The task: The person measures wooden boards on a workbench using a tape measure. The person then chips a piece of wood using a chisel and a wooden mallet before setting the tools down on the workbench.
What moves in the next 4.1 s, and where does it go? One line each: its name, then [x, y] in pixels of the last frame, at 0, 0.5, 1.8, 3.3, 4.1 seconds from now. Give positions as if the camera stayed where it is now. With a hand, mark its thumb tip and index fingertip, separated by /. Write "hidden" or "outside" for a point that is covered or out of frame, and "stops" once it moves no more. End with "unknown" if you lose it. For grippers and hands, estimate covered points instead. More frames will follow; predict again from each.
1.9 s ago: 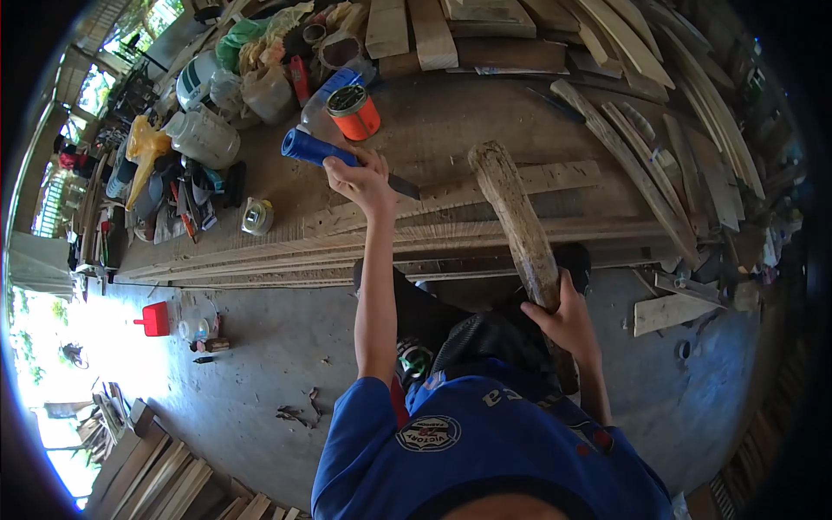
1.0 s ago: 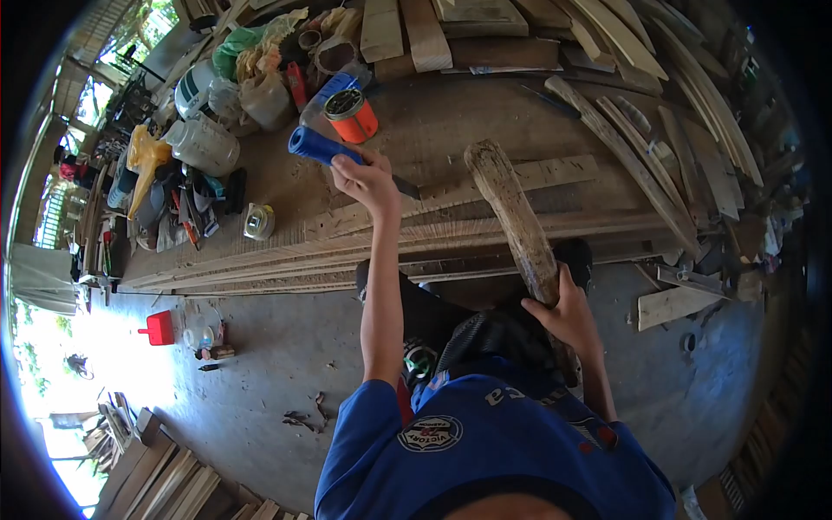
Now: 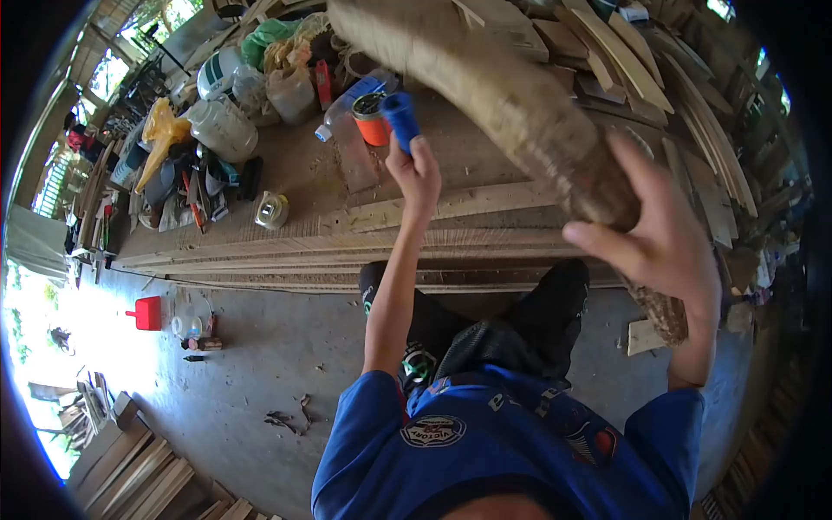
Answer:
blue-handled chisel: [411, 143] [383, 153] [410, 136] [365, 171] [404, 134]
wooden club mallet: [553, 143] [578, 235] [643, 78] [531, 252] [559, 164]
left hand: [409, 133]/[417, 144] [373, 138]/[392, 143] [415, 127]/[421, 136] [325, 160]/[358, 159] [405, 126]/[416, 138]
right hand: [574, 230]/[583, 140] [568, 301]/[582, 264] [582, 118]/outside [532, 298]/[551, 243] [582, 232]/[587, 136]

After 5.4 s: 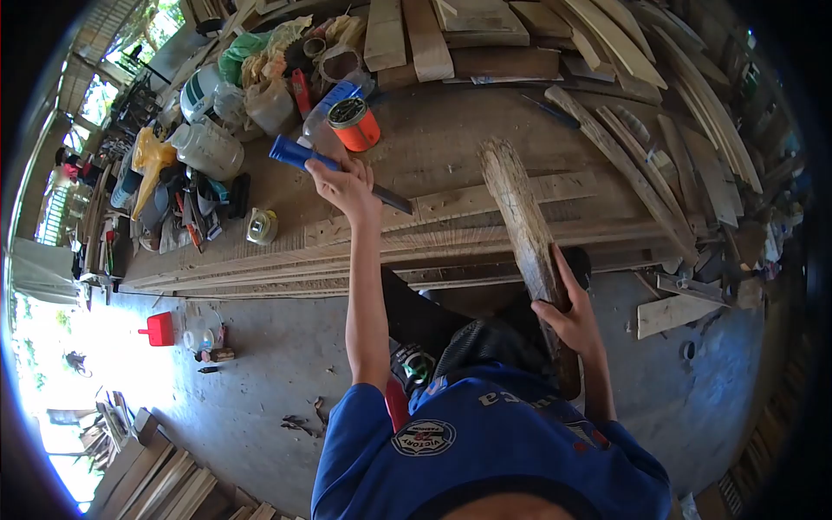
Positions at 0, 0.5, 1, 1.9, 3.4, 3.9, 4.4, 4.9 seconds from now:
blue-handled chisel: [341, 177] [348, 184] [365, 163] [365, 174] [339, 165] stops
wooden club mallet: [534, 255] [540, 226] [549, 155] [518, 187] [510, 161] [511, 132] stops
left hand: [305, 158]/[337, 163] [309, 170]/[340, 169] [360, 155]/[378, 163] [361, 167]/[377, 174] [425, 228]/[408, 197] [416, 226]/[405, 197] [416, 228]/[412, 206] [415, 227]/[411, 208]

